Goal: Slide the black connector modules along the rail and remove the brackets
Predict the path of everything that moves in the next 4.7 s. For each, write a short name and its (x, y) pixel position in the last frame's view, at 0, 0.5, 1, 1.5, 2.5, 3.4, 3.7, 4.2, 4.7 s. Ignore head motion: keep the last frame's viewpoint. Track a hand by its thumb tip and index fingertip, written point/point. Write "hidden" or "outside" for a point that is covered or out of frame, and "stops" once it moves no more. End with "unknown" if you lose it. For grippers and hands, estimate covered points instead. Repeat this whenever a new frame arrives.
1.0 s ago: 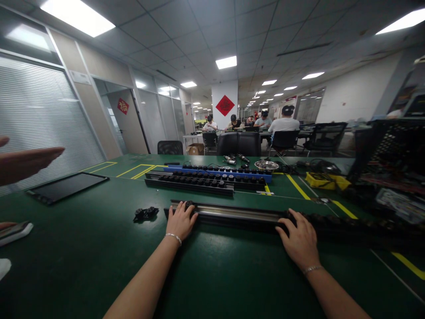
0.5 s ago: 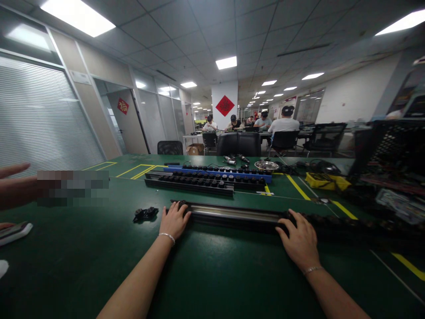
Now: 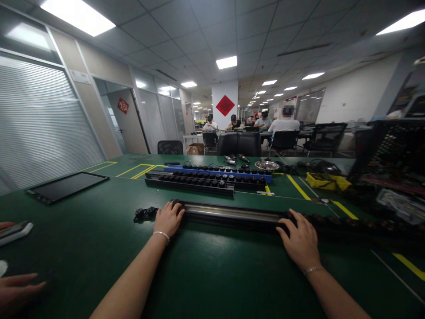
black connector module: (177, 206) (170, 205) (162, 204) (154, 209) stops
black connector module: (285, 217) (285, 217) (285, 217) (285, 217) (285, 217) (276, 215) (274, 215) (268, 214) (266, 214)
left hand: (183, 210)/(181, 206) (176, 208)/(174, 205) (167, 207)/(165, 204) (161, 214)/(159, 210) (194, 216)/(193, 206) (239, 237)/(240, 217) (250, 241)/(251, 220) (260, 244)/(261, 221) unknown
right hand: (279, 227)/(280, 223) (279, 227)/(280, 223) (280, 227)/(280, 223) (280, 227)/(280, 223) (285, 231)/(282, 216) (279, 230)/(273, 214) (277, 231)/(270, 214) (275, 232)/(267, 213) (275, 233)/(266, 212)

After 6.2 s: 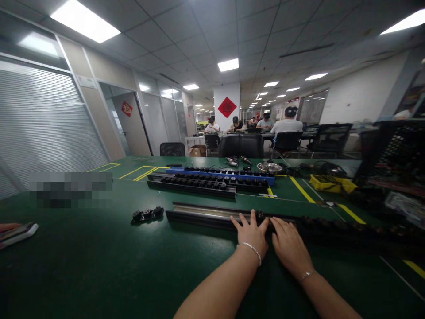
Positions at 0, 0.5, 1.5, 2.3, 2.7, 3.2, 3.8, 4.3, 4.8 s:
black connector module: (259, 216) (254, 216) (238, 214) (227, 212) (221, 212) (217, 211) (213, 210) (209, 210) (204, 210)
left hand: (271, 242)/(268, 219) (268, 239)/(263, 218) (251, 230)/(245, 216) (239, 227)/(233, 214) (233, 225)/(228, 213) (228, 224)/(223, 212) (223, 223)/(219, 212) (219, 222)/(215, 211) (213, 220)/(209, 210)

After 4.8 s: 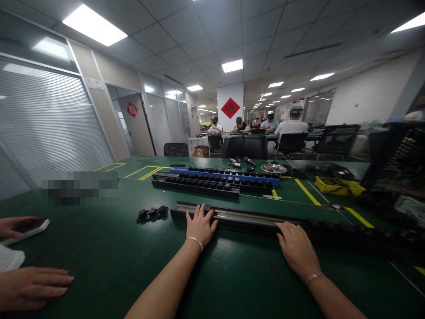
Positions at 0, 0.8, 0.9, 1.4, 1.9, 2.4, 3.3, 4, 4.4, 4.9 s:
black connector module: (208, 210) (200, 209) (200, 209) (194, 208) (188, 207) (183, 206) (170, 205) (158, 207) stops
left hand: (217, 221)/(213, 211) (210, 218)/(206, 210) (209, 218)/(205, 210) (202, 216)/(199, 208) (196, 214)/(193, 208) (190, 213)/(187, 207) (176, 210)/(174, 205) (161, 216)/(162, 211) (163, 219)/(164, 214) (199, 216)/(198, 206)

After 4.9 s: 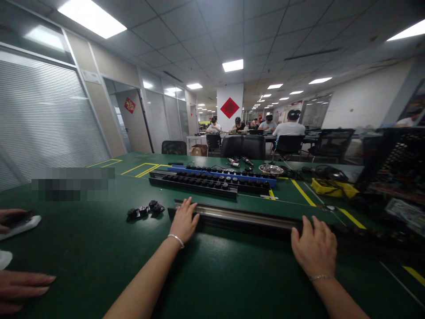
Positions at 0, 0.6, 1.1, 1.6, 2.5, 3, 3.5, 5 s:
black connector module: hidden (294, 223) (289, 222) (283, 221) (274, 220) (267, 219) (259, 218) (245, 215)
left hand: (197, 215)/(196, 205) (224, 228)/(224, 212) (224, 229)/(224, 212) (226, 229)/(225, 212) (239, 239)/(239, 219) (249, 239)/(240, 218) (250, 243)/(247, 221) (254, 238)/(252, 217)
right hand: (296, 229)/(305, 219) (291, 229)/(297, 219) (288, 230)/(291, 219) (283, 230)/(284, 218) (277, 232)/(275, 217) (272, 231)/(269, 217) (266, 227)/(264, 216) (265, 233)/(261, 222)

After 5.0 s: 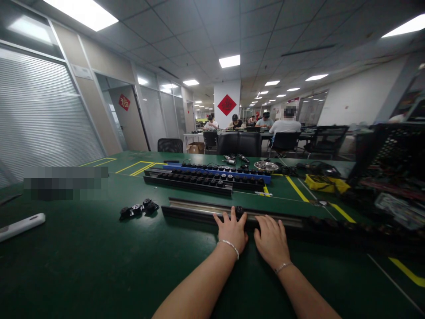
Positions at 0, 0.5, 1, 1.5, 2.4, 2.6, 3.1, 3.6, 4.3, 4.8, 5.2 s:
black connector module: (239, 212) (232, 210) (227, 209) (219, 208) (207, 207) (205, 207) (199, 206) (191, 206) (180, 204) (173, 203) (166, 202)
left hand: (248, 234)/(246, 213) (243, 231)/(237, 211) (243, 225)/(233, 209) (233, 219)/(225, 207) (218, 216)/(213, 206) unknown

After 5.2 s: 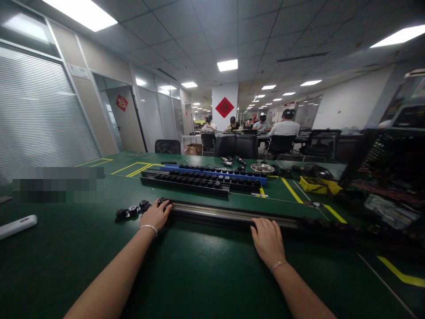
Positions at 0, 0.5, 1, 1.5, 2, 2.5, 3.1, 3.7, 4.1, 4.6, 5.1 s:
black connector module: (163, 203) (146, 204) stops
black connector module: hidden hidden hidden hidden (295, 221) (284, 220) (279, 219) (273, 218) (269, 217) (261, 217) (256, 216)
left hand: (171, 205)/(168, 201) (156, 206)/(155, 205) (151, 211)/(150, 208) (212, 218)/(212, 206) (213, 226)/(211, 211) (211, 227)/(210, 211) unknown
right hand: (253, 226)/(251, 221) (253, 226)/(251, 221) (254, 227)/(252, 221) (282, 219)/(288, 209) (293, 223)/(299, 214) (285, 221)/(286, 213) (280, 221)/(280, 213) (274, 222)/(272, 213) (271, 223)/(268, 213) (267, 224)/(264, 213) (262, 225)/(260, 217)

